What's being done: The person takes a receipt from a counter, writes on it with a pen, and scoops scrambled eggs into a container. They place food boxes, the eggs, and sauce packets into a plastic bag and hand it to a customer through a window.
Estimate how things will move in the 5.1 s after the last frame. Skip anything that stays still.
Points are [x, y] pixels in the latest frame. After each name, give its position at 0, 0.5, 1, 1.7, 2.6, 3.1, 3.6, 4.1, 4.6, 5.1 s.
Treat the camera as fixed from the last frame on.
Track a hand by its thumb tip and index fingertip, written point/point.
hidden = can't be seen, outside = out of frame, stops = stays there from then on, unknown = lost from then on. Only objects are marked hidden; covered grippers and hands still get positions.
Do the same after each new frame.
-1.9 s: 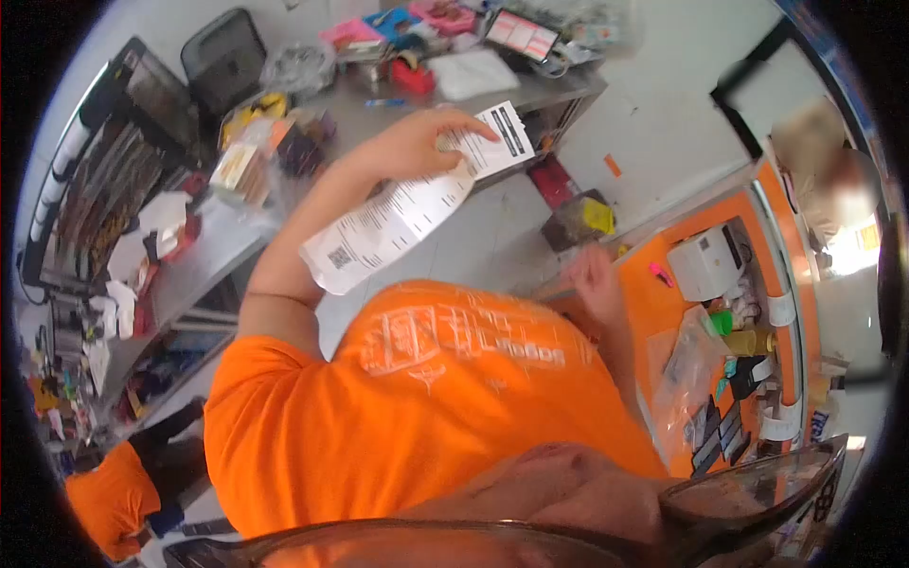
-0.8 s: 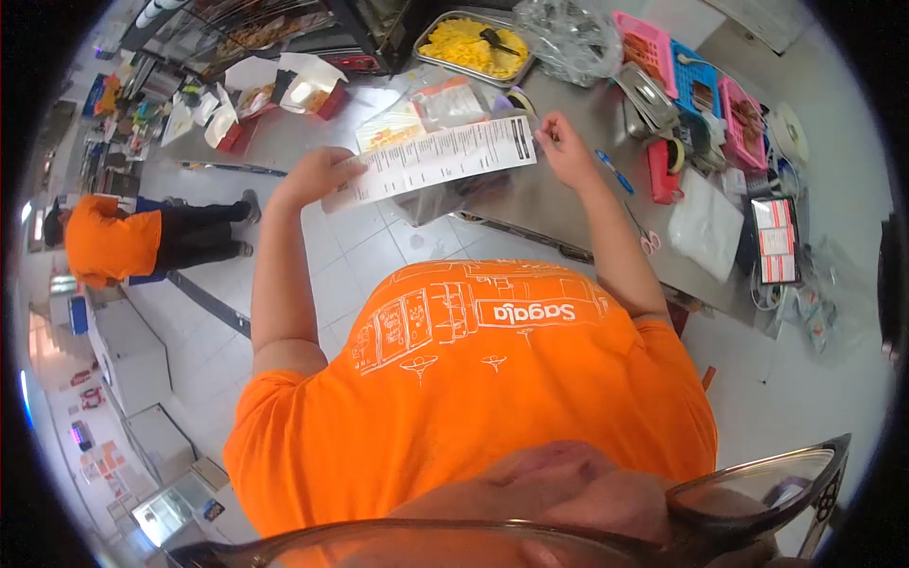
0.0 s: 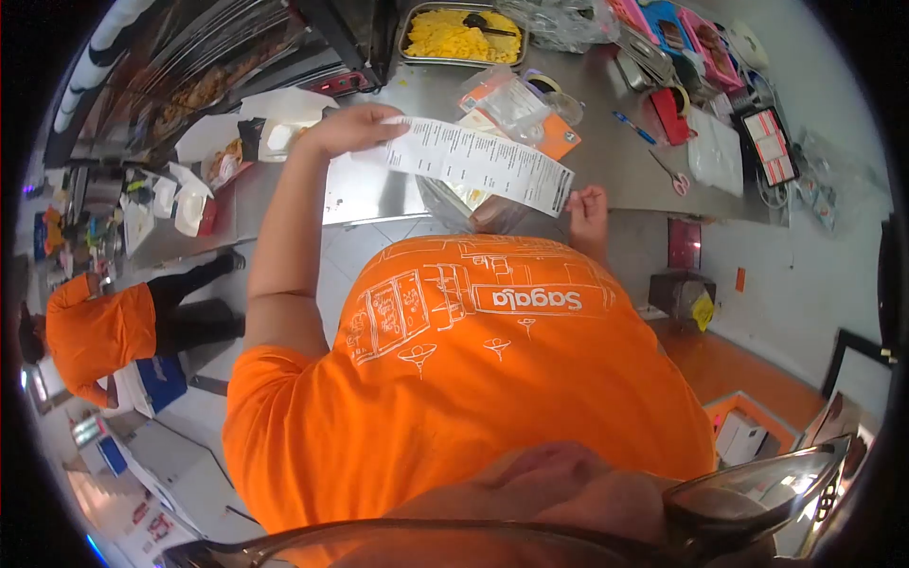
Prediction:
long white receipt: [454, 156] [527, 209] [542, 207] [608, 178] [611, 162] hidden hidden hidden hidden hidden
left hand: [404, 132]/[405, 139] [480, 209]/[491, 208] [492, 216]/[495, 218] [568, 215]/[567, 215] [477, 222]/[479, 214] [517, 233]/[520, 214] [398, 324]/[399, 327] [427, 402]/[423, 400] [426, 424]/[431, 407] [426, 420]/[435, 411]
right hand: [575, 194]/[581, 193] [591, 142]/[596, 142] [608, 189]/[613, 185] [667, 207]/[658, 200] [566, 212]/[571, 224] [598, 214]/[590, 212] [561, 286]/[562, 287] [536, 268]/[539, 269] [505, 370]/[517, 360] [490, 372]/[498, 356]

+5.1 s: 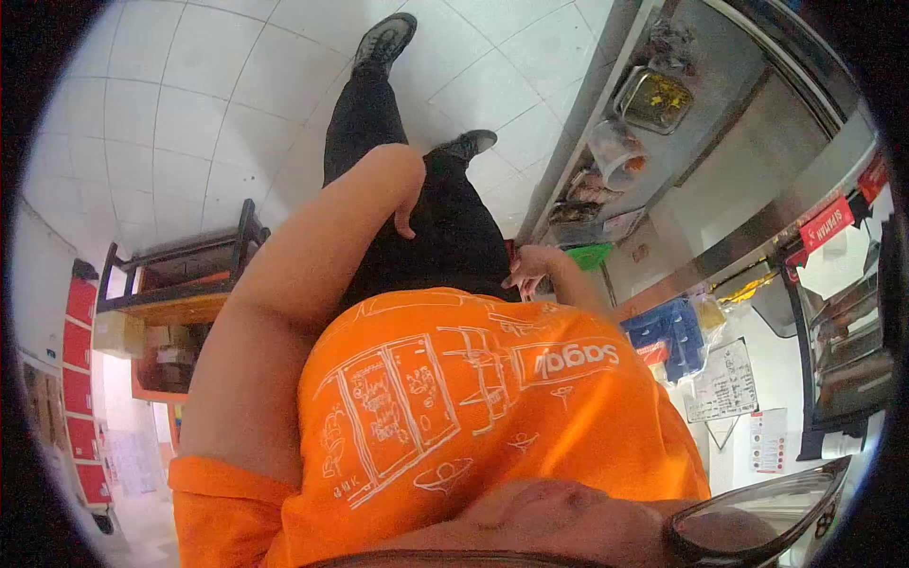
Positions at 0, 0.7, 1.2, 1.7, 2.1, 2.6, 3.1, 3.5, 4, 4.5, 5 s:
white marker pen: hidden hidden hidden hidden hidden hidden [638, 430] [641, 436] [663, 404] stops
black marker cap: hidden hidden hidden hidden hidden hidden [637, 431] [641, 431] [656, 423] [660, 413] [655, 404]
left hand: [405, 246]/[385, 206] [634, 253]/[634, 229] [670, 407]/[668, 407] [667, 398]/[666, 400] [665, 401]/[665, 403] [665, 404]/[667, 402] [632, 429]/[636, 425] [637, 434]/[639, 429] [653, 428]/[649, 420] [656, 419]/[652, 409] [652, 408]/[657, 401]
right hand: [503, 287]/[519, 284] [620, 378]/[621, 370] [628, 351]/[626, 348] [642, 353]/[638, 347] [620, 359]/[621, 356] [619, 362]/[619, 360] [639, 433]/[640, 431] [641, 439]/[643, 435] [666, 404]/[664, 398] stops

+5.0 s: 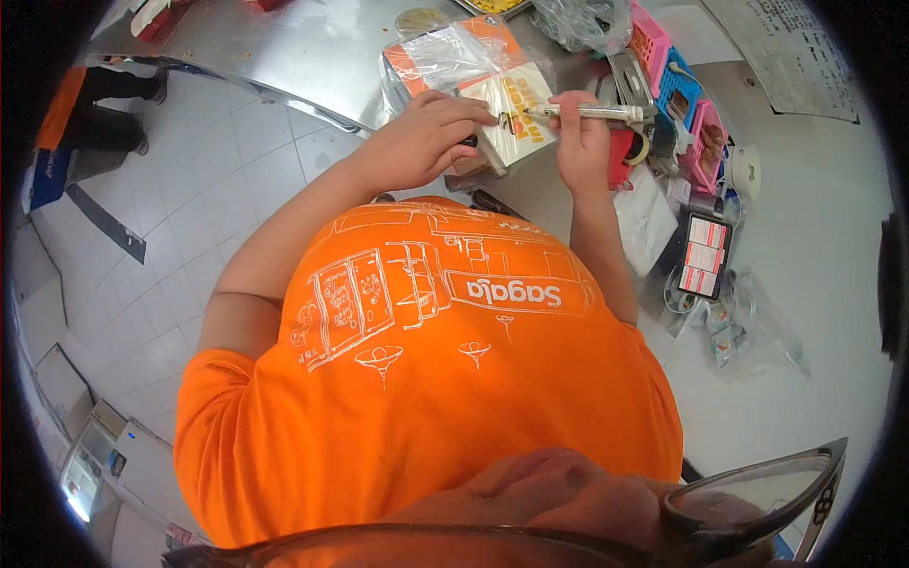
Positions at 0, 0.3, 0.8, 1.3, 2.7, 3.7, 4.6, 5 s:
white marker pen: [585, 111] [580, 110] [591, 117] [603, 125] [581, 143] [576, 125] [600, 167] hidden
black marker cap: [469, 141] [468, 139] [464, 134] [466, 133] [476, 125] [474, 133] [538, 157] hidden
left hand: [476, 149]/[475, 134] [472, 148]/[465, 138] [467, 143]/[474, 131] [470, 143]/[471, 131] [477, 136]/[486, 118] [476, 143]/[483, 127] [535, 176]/[541, 152] [305, 33]/[323, 3]
right hand: [564, 99]/[553, 105] [550, 101]/[544, 105] [561, 106]/[556, 109] [583, 110]/[569, 112] [571, 134]/[552, 118] [554, 116]/[540, 120] [569, 164]/[565, 159] [714, 198]/[723, 198]

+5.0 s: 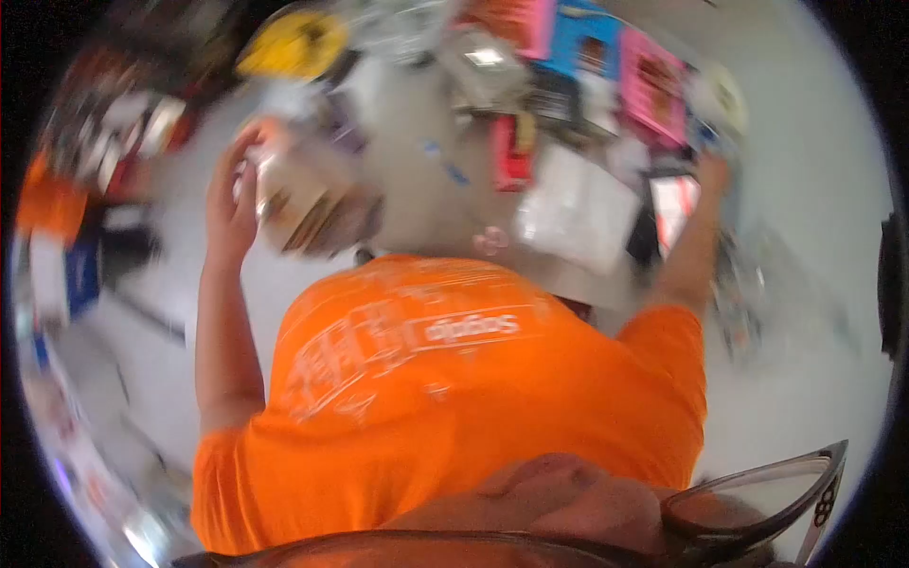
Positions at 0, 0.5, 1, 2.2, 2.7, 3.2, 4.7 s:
clear plastic bag of food boxes: [310, 192] [310, 192] [299, 184] outside outside [668, 551] hidden
left hand: [249, 163]/[254, 134] [286, 218]/[318, 227] [300, 187]/[354, 207] [436, 387]/[444, 382] [376, 340]/[386, 326] [378, 340]/[387, 338] [199, 103]/[191, 100]
right hand: [695, 157]/[704, 154] [332, 138]/[336, 115] [295, 116]/[309, 120] unknown

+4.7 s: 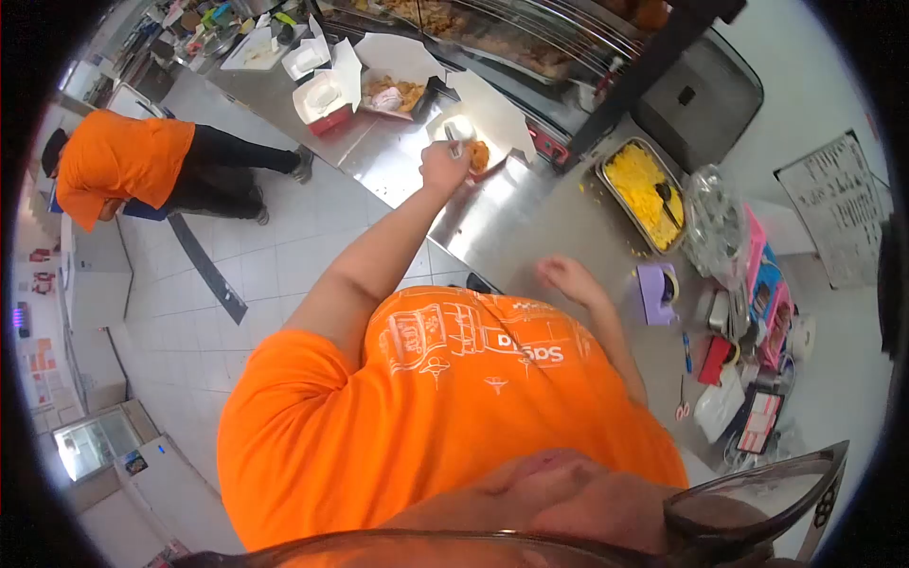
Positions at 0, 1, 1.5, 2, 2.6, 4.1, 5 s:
short order slip: [454, 139] [496, 156] [670, 222] [715, 245] [658, 157] [596, 174] [538, 149]
open takeaway box with rice and fried chicken: [473, 142] [585, 206] [629, 275] [599, 280] [594, 265] stops
black serving spoon: [665, 199] [665, 199] [665, 199] [665, 199] [664, 193] [668, 178] [676, 257]
scoop of scrambled eggs: hidden hidden hidden hidden hidden [684, 163] [678, 210]
left hand: [469, 152]/[453, 137] [472, 156]/[507, 139] [659, 191]/[666, 204] [701, 224]/[709, 228] [653, 158]/[653, 153] [583, 176]/[593, 169] [511, 130]/[538, 124]
right hand: [541, 265]/[538, 268] [572, 228]/[581, 216] [642, 284]/[640, 288] [626, 289]/[621, 293] [670, 209]/[667, 206] [675, 180]/[671, 186] [680, 259]/[669, 261]

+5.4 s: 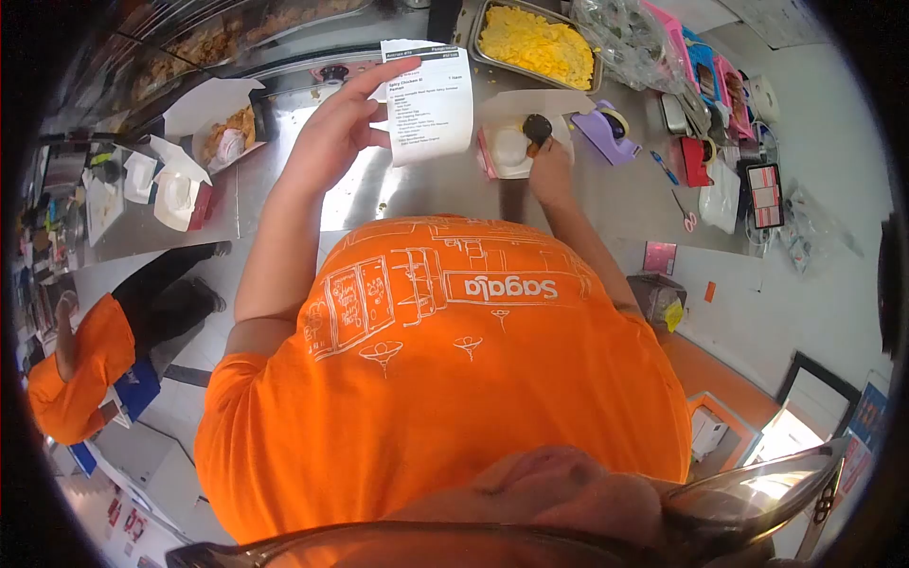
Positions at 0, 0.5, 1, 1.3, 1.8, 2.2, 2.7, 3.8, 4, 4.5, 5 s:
short order slip: [428, 102] [511, 78] [651, 68] [676, 91] [654, 157] [650, 187] [643, 202] [705, 176] [741, 154] [735, 138] [716, 135]
black serving spoon: [537, 133] [611, 46] [568, 47] stops
scoop of scrambled eggs: [592, 97] [584, 115] hidden hidden hidden hidden hidden hidden hidden hidden hidden
left hand: [375, 104]/[413, 69] [452, 81]/[492, 40] [633, 80]/[626, 42] [658, 108]/[660, 64] [625, 175]/[639, 121] [632, 231]/[616, 145] [617, 259]/[608, 158] [691, 199]/[698, 146] [744, 171]/[734, 128] [746, 149]/[728, 116] [724, 147]/[704, 117]
right hand: [550, 146]/[551, 139] [618, 70]/[617, 63] [630, 55]/[633, 55] [649, 44]/[650, 45] [661, 59]/[654, 61] [626, 58]/[624, 55] [641, 57]/[642, 58] [712, 183]/[695, 168] [769, 168]/[765, 163] [739, 118]/[741, 117] [731, 107]/[736, 105]

